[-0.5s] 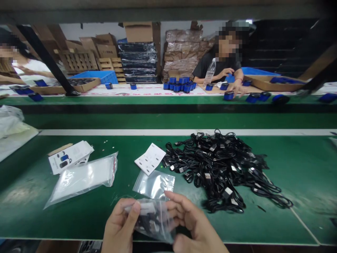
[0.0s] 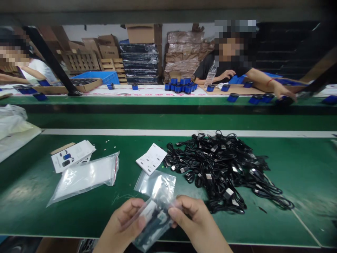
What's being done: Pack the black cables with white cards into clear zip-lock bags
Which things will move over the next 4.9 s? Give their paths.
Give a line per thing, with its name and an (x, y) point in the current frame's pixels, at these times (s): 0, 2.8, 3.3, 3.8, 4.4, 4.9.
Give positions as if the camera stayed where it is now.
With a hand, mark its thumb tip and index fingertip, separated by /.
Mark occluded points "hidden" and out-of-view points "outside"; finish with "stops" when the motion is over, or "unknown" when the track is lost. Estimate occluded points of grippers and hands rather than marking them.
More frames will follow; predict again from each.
clear zip-lock bag: (155, 186) (155, 186) (152, 190) (145, 198) (132, 210) (144, 209)
right hand: (167, 207)/(172, 223) (154, 228)/(152, 227) (156, 202)/(153, 192) (157, 214)/(148, 201) (150, 212)/(150, 222) (145, 221)/(136, 228)

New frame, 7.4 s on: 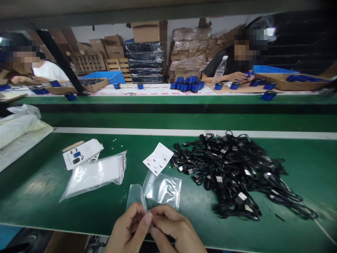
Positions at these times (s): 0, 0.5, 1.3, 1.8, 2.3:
left hand: (149, 212)/(148, 225) (149, 210)/(149, 225) (148, 211)/(143, 229) (144, 205)/(141, 222) (144, 205)/(141, 223)
right hand: (152, 228)/(138, 227) (154, 231)/(140, 225) (161, 205)/(156, 214) (150, 176)/(154, 160) (149, 170)/(156, 162)

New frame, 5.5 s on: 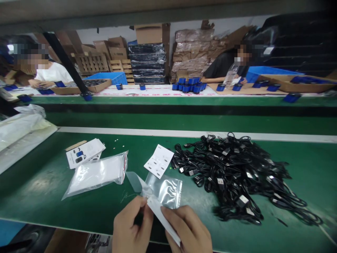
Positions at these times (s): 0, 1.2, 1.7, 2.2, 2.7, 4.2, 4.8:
clear zip-lock bag: (140, 187) (145, 202) (150, 202) (148, 200) (147, 199) (147, 195) (148, 194)
white printed card: hidden (154, 206) (149, 202) (146, 198) (146, 197) (144, 194) (146, 193)
coiled black USB cable: hidden hidden hidden (181, 159) (170, 210) (148, 195) (147, 192)
coiled black USB cable: hidden hidden hidden hidden (181, 228) (174, 219) (224, 212)

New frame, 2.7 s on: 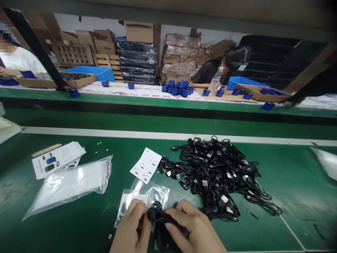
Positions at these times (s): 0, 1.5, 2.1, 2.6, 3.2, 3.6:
clear zip-lock bag: (132, 209) (132, 205) (133, 204) (156, 236) (152, 239) (149, 235)
white printed card: (131, 207) (129, 203) (131, 202) (157, 241) (152, 244) (149, 239)
coiled black USB cable: (157, 217) (133, 204) (132, 201) (154, 236) (151, 238) (147, 237)
coiled black USB cable: (167, 235) (161, 227) (208, 215) hidden hidden hidden
left hand: (145, 212)/(148, 223) (139, 219)/(144, 227) (134, 211)/(139, 218) (140, 211)/(134, 204) (140, 217)/(131, 207) (156, 238)/(156, 221)
right hand: (172, 223)/(162, 219) (160, 216)/(163, 213) (158, 221)/(158, 188) (154, 212)/(151, 217) (160, 213)/(163, 226) (158, 213)/(160, 221)

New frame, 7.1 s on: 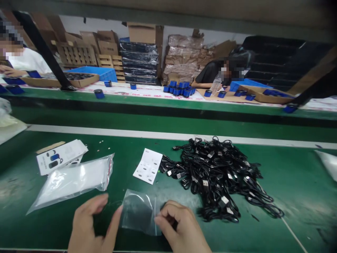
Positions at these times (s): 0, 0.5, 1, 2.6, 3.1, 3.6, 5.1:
clear zip-lock bag: (141, 212) (143, 200) (132, 205) (132, 219) (132, 219) (127, 219) (126, 218)
right hand: (156, 217)/(159, 230) (150, 225)/(141, 226) (146, 231)/(137, 212) (142, 244)/(136, 224) (143, 247)/(134, 228) outside/(127, 236) outside/(129, 217)

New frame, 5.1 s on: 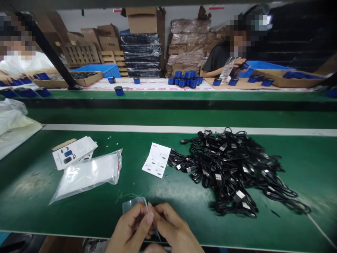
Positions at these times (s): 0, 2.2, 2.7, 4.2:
clear zip-lock bag: (137, 210) (134, 210) (134, 208) (131, 190)
white printed card: (156, 160) (156, 160) (156, 160) (143, 207)
left hand: (154, 210)/(154, 227) (151, 215)/(152, 230) (140, 211)/(139, 228) (125, 192)/(126, 210)
right hand: (144, 244)/(140, 209) (155, 225)/(140, 221) (153, 201)/(151, 186) (150, 215)/(144, 223)

